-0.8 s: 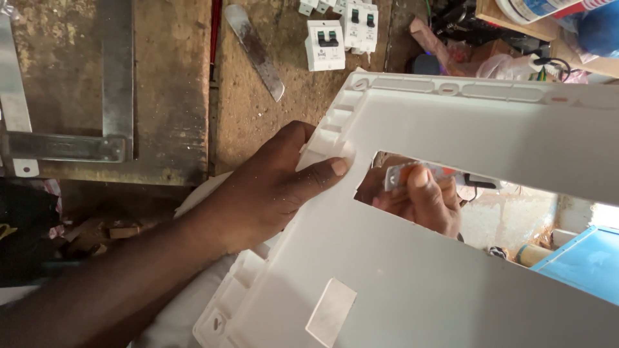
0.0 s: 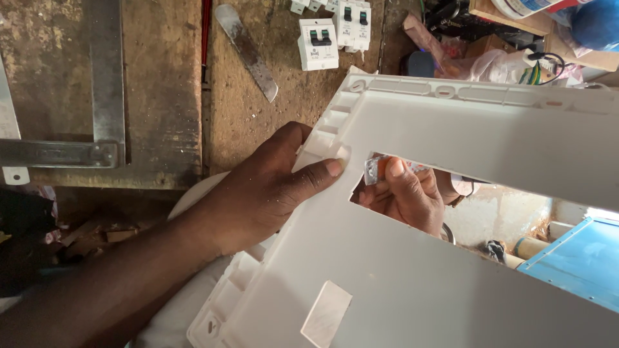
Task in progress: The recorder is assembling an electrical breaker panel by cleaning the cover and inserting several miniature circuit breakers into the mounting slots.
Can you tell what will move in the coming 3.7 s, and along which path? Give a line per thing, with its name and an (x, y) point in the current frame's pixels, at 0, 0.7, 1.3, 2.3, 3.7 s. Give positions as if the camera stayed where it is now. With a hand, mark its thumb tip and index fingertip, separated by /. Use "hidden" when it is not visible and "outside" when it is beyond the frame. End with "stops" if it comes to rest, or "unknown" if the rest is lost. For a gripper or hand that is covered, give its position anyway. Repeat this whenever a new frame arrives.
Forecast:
small metal blade with orange and white patterned handle: (395, 168) (385, 174) (392, 172) (380, 170) (395, 165)
right hand: (401, 162)/(385, 154) (385, 173)/(372, 166) (391, 168)/(380, 166) (379, 174)/(364, 181) (395, 164)/(381, 157)

